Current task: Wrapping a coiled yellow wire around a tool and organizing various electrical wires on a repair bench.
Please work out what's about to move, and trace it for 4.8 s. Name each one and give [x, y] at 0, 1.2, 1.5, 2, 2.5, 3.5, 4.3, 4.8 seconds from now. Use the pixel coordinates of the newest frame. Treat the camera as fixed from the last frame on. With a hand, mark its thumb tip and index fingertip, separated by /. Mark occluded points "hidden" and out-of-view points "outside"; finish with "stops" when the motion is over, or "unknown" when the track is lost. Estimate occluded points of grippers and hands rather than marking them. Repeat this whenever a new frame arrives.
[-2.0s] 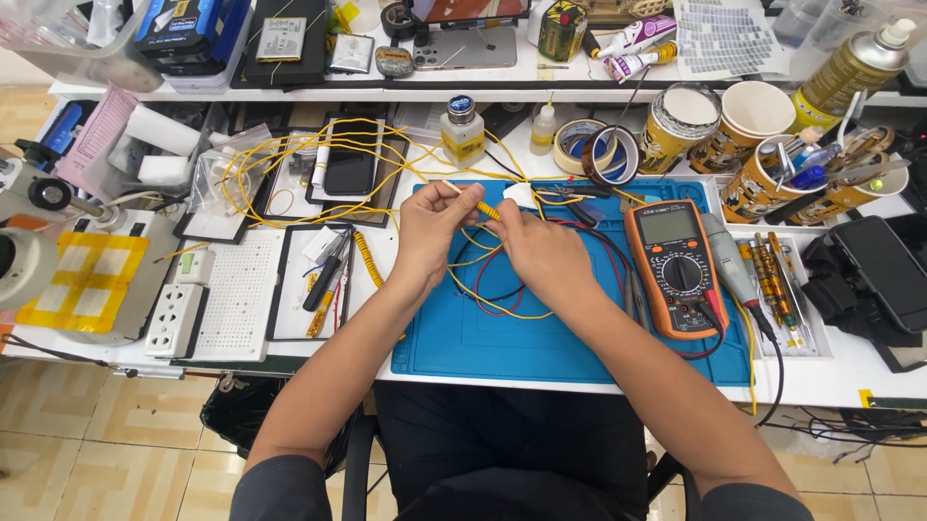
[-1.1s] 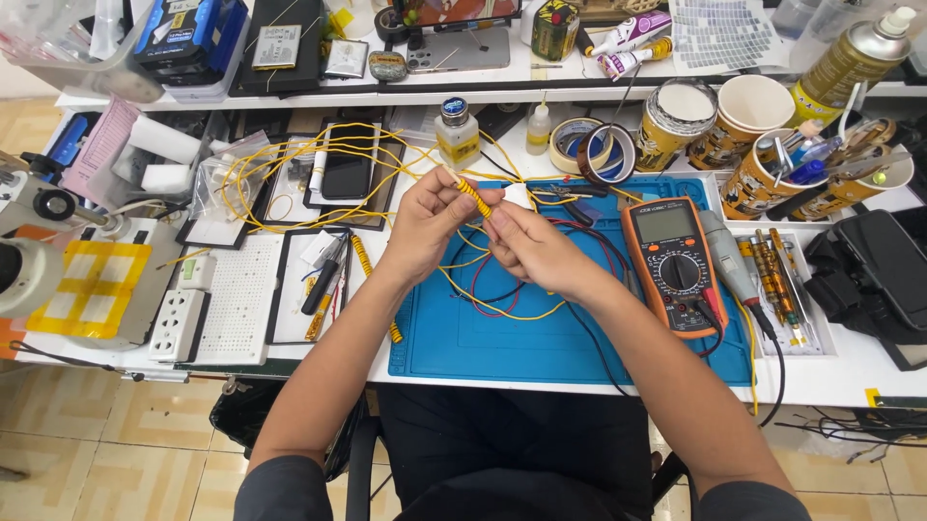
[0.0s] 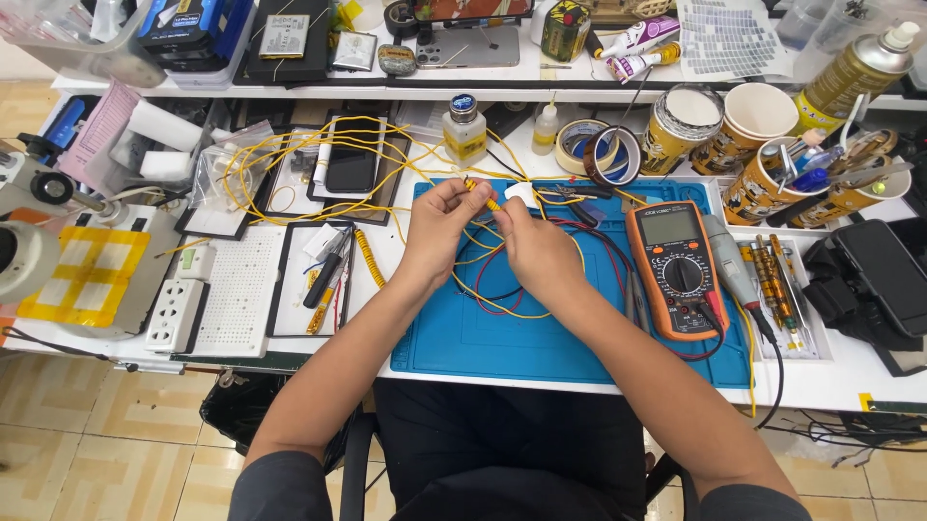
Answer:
coiled yellow wire: [491, 205] [501, 205] [492, 203] [494, 205] [494, 205] [491, 209] [461, 182] [481, 195]
thin wooden stick: hidden hidden hidden hidden hidden [491, 209] [458, 179] hidden
left hand: [491, 182]/[490, 184] [481, 174]/[498, 166] [480, 180]/[473, 186] [482, 178]/[473, 186] [486, 178]/[473, 185] [457, 161]/[452, 170] [400, 139]/[392, 119] [451, 158]/[445, 138]
right hand: [499, 215]/[508, 229] [514, 191]/[508, 229] [502, 207]/[504, 232] [502, 212]/[511, 225] [500, 215]/[510, 226] [506, 200]/[490, 229] [501, 207]/[485, 223] [502, 204]/[483, 231]

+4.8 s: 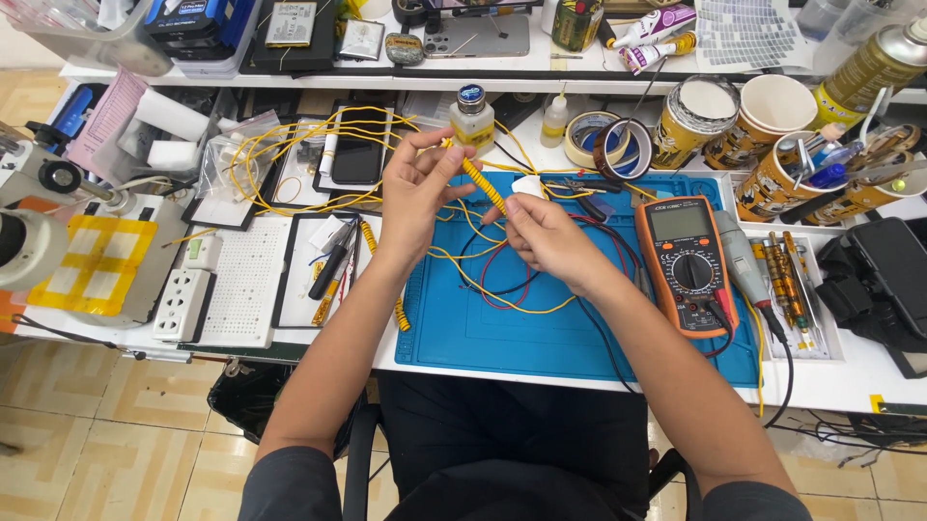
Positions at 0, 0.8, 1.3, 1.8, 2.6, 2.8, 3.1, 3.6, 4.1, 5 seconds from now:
coiled yellow wire: [487, 188] [489, 196] [483, 177] [461, 166] [504, 200] [508, 203] [510, 205] [538, 185] [459, 167] [486, 183]
thin wooden stick: hidden hidden hidden hidden hidden hidden [513, 201] [572, 166] [678, 185] [519, 277]
left hand: [457, 150]/[451, 129] [476, 161]/[452, 168] [467, 156]/[444, 140] [457, 151]/[432, 112] [515, 198]/[519, 166] [520, 203]/[525, 176] [518, 208]/[526, 182] [512, 222]/[515, 190] [477, 168]/[473, 154] [451, 151]/[460, 133]
right hand: [508, 197]/[488, 224] [498, 212]/[507, 224] [507, 202]/[508, 211] [504, 211]/[496, 191] [535, 179]/[528, 149] [543, 174]/[531, 159] [547, 168]/[538, 162] [623, 131]/[623, 128] [764, 109]/[758, 109] [517, 204]/[496, 193]

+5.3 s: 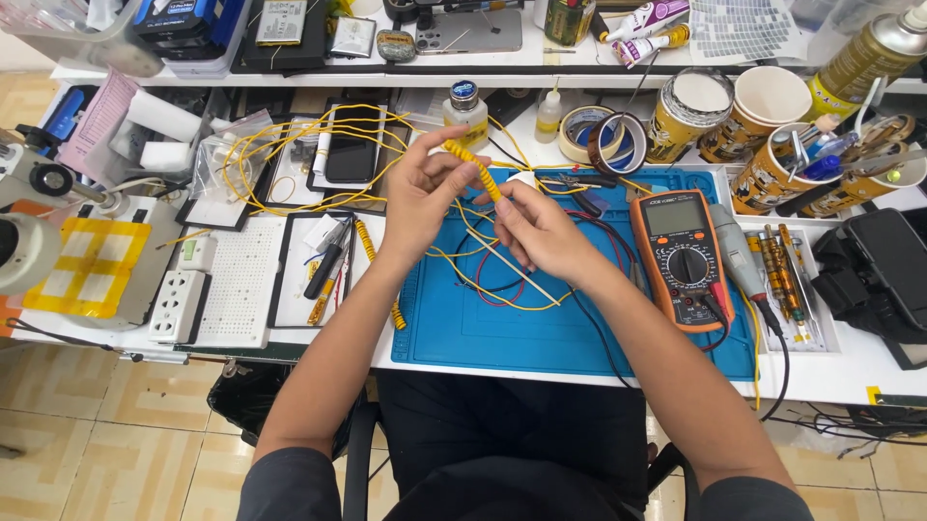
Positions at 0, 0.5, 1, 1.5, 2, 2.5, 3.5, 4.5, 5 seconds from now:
coiled yellow wire: [491, 187] [527, 226] [523, 231] [526, 205] [531, 206] [523, 200] [383, 259] [392, 274] [392, 274]
thin wooden stick: [513, 269] [513, 269] [513, 269] [513, 269] [513, 269] [513, 269] [561, 268] hidden hidden
long yellow wire: [535, 308] [535, 308] [535, 308] [535, 308] [535, 308] [535, 308] [543, 313] [554, 290] [559, 277]
left hand: [478, 166]/[465, 124] [496, 184]/[507, 169] [497, 186]/[488, 203] [496, 187]/[487, 212] [491, 178]/[496, 224] [512, 208]/[517, 168] [389, 272]/[390, 245] [537, 240]/[470, 122] [458, 85]/[457, 74]
right hand: [501, 199]/[479, 203] [513, 188]/[497, 215] [502, 199]/[493, 219] [505, 205]/[498, 193] [501, 202]/[499, 192] [554, 159]/[552, 154] [539, 201]/[509, 201] unknown

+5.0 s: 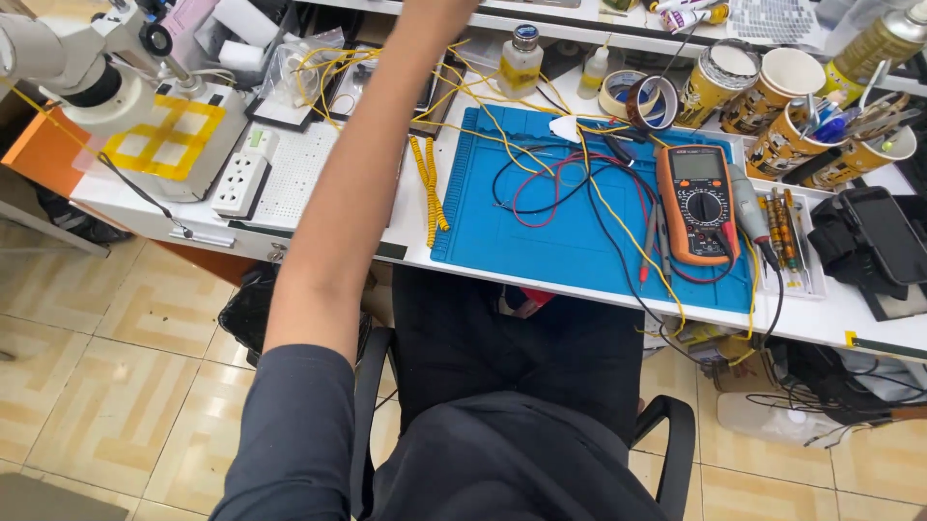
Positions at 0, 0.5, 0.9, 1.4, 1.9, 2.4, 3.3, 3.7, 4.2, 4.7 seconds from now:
thin wooden stick: hidden hidden [646, 150] [617, 147] [600, 118] [603, 126] [618, 137] [626, 143] [659, 87] [601, 135]
long yellow wire: [594, 188] [591, 189] [592, 149] [555, 159] [555, 158] [554, 158] [547, 143] [556, 140] [570, 146] [532, 174]
left hand: [530, 4]/outside [551, 58]/[545, 42] [554, 70]/[568, 7] [531, 79]/[534, 56] [558, 121]/[566, 107] [552, 112]/[556, 103] [554, 108]/[554, 99] [559, 111]/[553, 100] [560, 102]/[560, 61] [559, 102]/[562, 79]

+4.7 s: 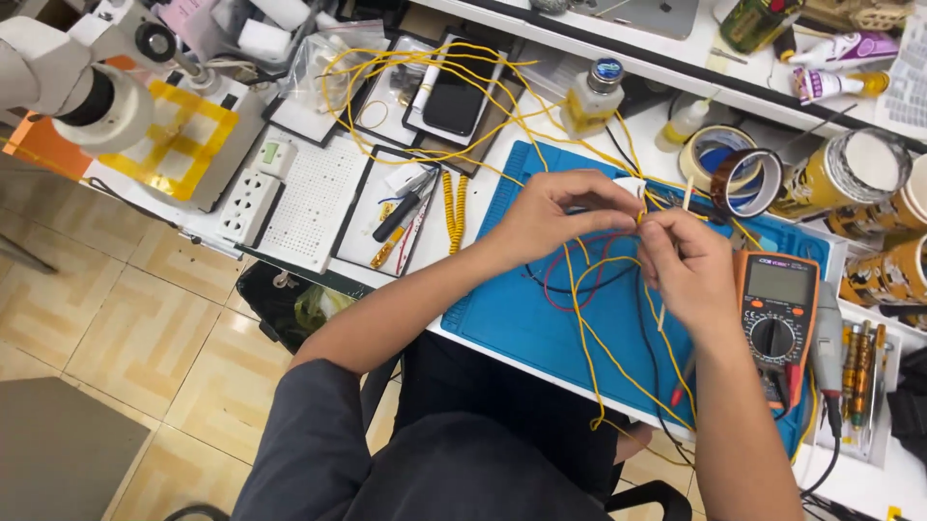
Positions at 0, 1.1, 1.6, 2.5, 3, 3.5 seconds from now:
thin wooden stick: [674, 255] [658, 257] [657, 264] [680, 247] [673, 240] [665, 243]
long yellow wire: [577, 289] [593, 288] [592, 285] [610, 305] [616, 306] [621, 309]
left hand: [631, 222]/[642, 196] [630, 213]/[626, 200] [620, 174]/[623, 162] [633, 205]/[637, 203] [628, 197]/[622, 178] [629, 209]/[628, 175]
right hand: [652, 223]/[634, 232] [633, 220]/[609, 229] [644, 222]/[614, 204] [665, 215]/[645, 198] [656, 217]/[639, 200] [650, 226]/[631, 213]

